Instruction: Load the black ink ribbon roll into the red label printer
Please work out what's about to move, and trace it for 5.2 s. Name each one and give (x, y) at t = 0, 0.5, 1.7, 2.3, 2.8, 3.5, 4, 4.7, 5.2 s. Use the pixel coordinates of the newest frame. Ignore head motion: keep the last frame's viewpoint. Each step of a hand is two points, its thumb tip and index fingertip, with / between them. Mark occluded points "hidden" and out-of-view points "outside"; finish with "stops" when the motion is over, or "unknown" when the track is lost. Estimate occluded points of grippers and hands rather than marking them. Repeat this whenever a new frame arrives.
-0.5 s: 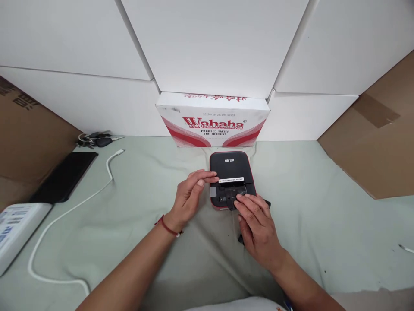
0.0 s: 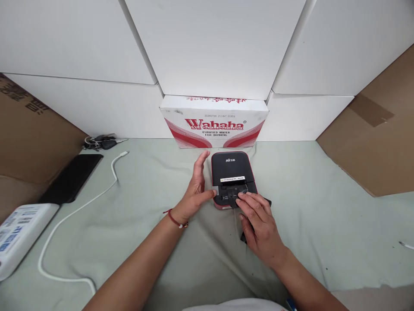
black ink ribbon roll: (249, 229) (249, 229) (260, 218) (239, 176) (232, 170) (230, 173) stops
left hand: (219, 191)/(207, 153) (218, 188)/(209, 154) (218, 188)/(215, 156) (219, 188)/(216, 156) (218, 189)/(216, 157) (217, 178)/(215, 154) (213, 150)/(214, 134) (219, 187)/(222, 177) (219, 188)/(208, 155)
right hand: (245, 215)/(234, 199) (247, 197)/(238, 192) (268, 202)/(263, 195) (240, 175)/(233, 166) (237, 172)/(231, 166) (238, 212)/(226, 195) (240, 213)/(227, 195) (241, 213)/(229, 196) (241, 215)/(229, 201)

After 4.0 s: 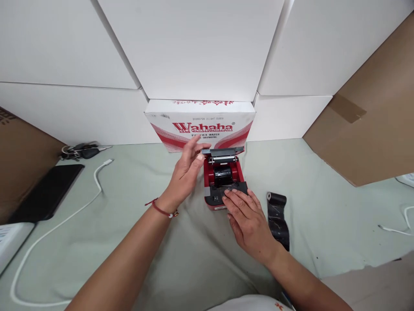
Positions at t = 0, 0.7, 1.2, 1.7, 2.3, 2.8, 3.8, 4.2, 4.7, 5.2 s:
black ink ribbon roll: (277, 214) (277, 214) (277, 214) (277, 214) (277, 214) (280, 213) (233, 181) (219, 177) stops
black ink ribbon roll: (223, 175) (223, 175) (223, 175) (226, 177) (267, 192) (258, 220) stops
left hand: (202, 153)/(203, 137) (211, 190)/(214, 179) (212, 191)/(199, 158) (210, 190)/(206, 159) (210, 189)/(206, 159) (210, 189)/(206, 159) (210, 190)/(207, 159) (211, 190)/(207, 158) (195, 161)/(191, 141) (190, 171)/(206, 175)
right hand: (233, 214)/(220, 197) (234, 213)/(221, 198) (235, 215)/(221, 203) (229, 171)/(224, 166) (262, 191)/(261, 184) (280, 200)/(275, 193) (225, 173)/(220, 169) (230, 191)/(220, 187) (236, 214)/(224, 198) (237, 216)/(225, 199)

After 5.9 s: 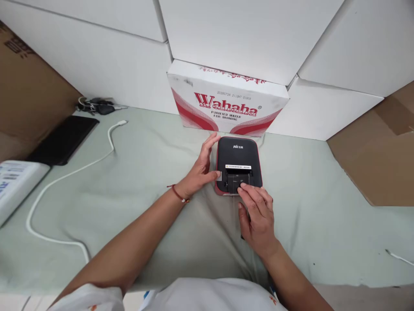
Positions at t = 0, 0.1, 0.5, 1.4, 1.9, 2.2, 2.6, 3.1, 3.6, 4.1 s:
black ink ribbon roll: (235, 163) (235, 163) (235, 163) (283, 182) (268, 224) (279, 208) stops
black ink ribbon roll: (260, 214) (260, 214) (260, 214) (260, 214) (260, 214) (260, 217) (250, 173) (242, 160) (235, 162) (235, 162)
left hand: (224, 176)/(221, 140) (223, 177)/(219, 137) (223, 175)/(219, 137) (223, 173)/(223, 141) (222, 172)/(224, 141) (223, 172)/(224, 141) (223, 173)/(224, 141) (223, 173)/(224, 141) (223, 173)/(224, 142) (219, 120)/(230, 116)
right hand: (245, 205)/(238, 189) (245, 204)/(238, 189) (246, 200)/(237, 190) (288, 183)/(287, 176) (269, 194)/(266, 191) (262, 207)/(254, 198) (247, 170)/(241, 161) (239, 159)/(232, 151) (243, 198)/(232, 188) (245, 202)/(234, 187)

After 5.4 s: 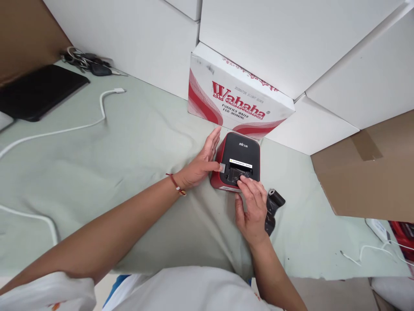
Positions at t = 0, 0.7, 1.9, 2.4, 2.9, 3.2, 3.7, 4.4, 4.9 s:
black ink ribbon roll: (273, 207) (273, 207) (273, 207) (270, 208) (251, 170) (243, 168) (236, 160) (243, 158) (241, 159)
black ink ribbon roll: (237, 158) (237, 158) (245, 211) (243, 215) stops
left hand: (224, 169)/(222, 128) (225, 169)/(224, 132) (226, 166)/(230, 138) (225, 166)/(229, 139) (225, 166)/(229, 139) (225, 166)/(228, 140) (225, 167)/(229, 140) (239, 114)/(242, 111) (224, 162)/(228, 164)
right hand: (241, 196)/(237, 180) (240, 197)/(235, 182) (258, 199)/(256, 195) (276, 200)/(273, 192) (255, 173)/(247, 166) (242, 159)/(237, 154) (248, 167)/(242, 160) (244, 199)/(242, 182) (245, 201)/(245, 182)

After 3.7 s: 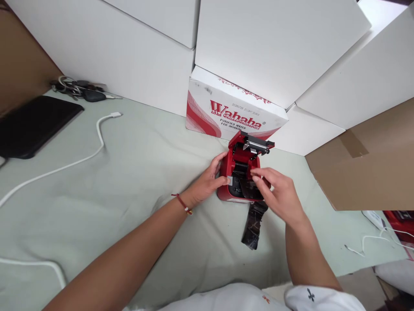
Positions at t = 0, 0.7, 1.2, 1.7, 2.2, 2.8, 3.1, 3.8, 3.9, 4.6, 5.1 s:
black ink ribbon roll: (242, 173) (247, 169) (245, 171) (243, 172) (242, 173) (284, 187) (278, 218) (278, 225) stops
black ink ribbon roll: (254, 223) (254, 223) (254, 223) (254, 223) (254, 223) (254, 223) (254, 223) (249, 173) (245, 169) (238, 172) (240, 169)
left hand: (232, 180)/(230, 152) (241, 130)/(242, 125) (231, 176)/(234, 177) (233, 182)/(225, 143) (231, 181)/(228, 147) (231, 180)/(230, 148) (231, 179)/(229, 148) (231, 179)/(230, 148) (231, 179)/(230, 148) (230, 177)/(231, 148) (230, 148)/(228, 132)
right hand: (253, 178)/(247, 172) (253, 209)/(251, 193) (254, 211)/(254, 194) (254, 211)/(251, 195) (248, 170)/(242, 166) (282, 187)/(279, 182) (276, 201)/(273, 197) (250, 172)/(245, 163) (245, 169)/(242, 163) (247, 194)/(241, 187) (240, 199)/(241, 188)

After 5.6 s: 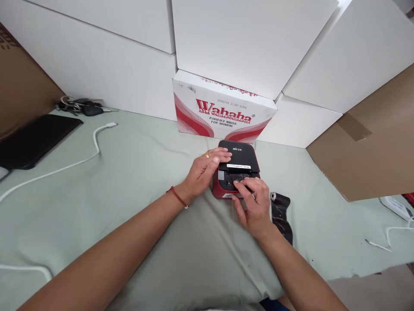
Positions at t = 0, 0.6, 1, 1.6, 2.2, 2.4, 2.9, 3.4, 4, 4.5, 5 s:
black ink ribbon roll: (281, 213) (281, 213) (281, 213) (281, 213) (281, 213) (281, 215) (298, 221) (239, 168) (232, 161) (241, 165) (237, 163)
black ink ribbon roll: (233, 163) (233, 163) (233, 163) (234, 160) (260, 218) (251, 231) stops
left hand: (218, 154)/(232, 163) (225, 172)/(225, 139) (226, 170)/(221, 136) (226, 169)/(222, 137) (224, 169)/(222, 140) (224, 169)/(222, 141) (223, 167)/(223, 143) (223, 168)/(224, 144) (224, 169)/(225, 143) (235, 162)/(249, 156) (234, 157)/(235, 161)
right hand: (236, 195)/(232, 180) (236, 193)/(232, 180) (244, 194)/(236, 185) (238, 166)/(235, 160) (264, 207)/(261, 206) (277, 195)/(274, 193) (298, 220)/(284, 214) (240, 161)/(236, 154) (237, 184)/(233, 172) (233, 191)/(229, 174) (235, 191)/(230, 176)

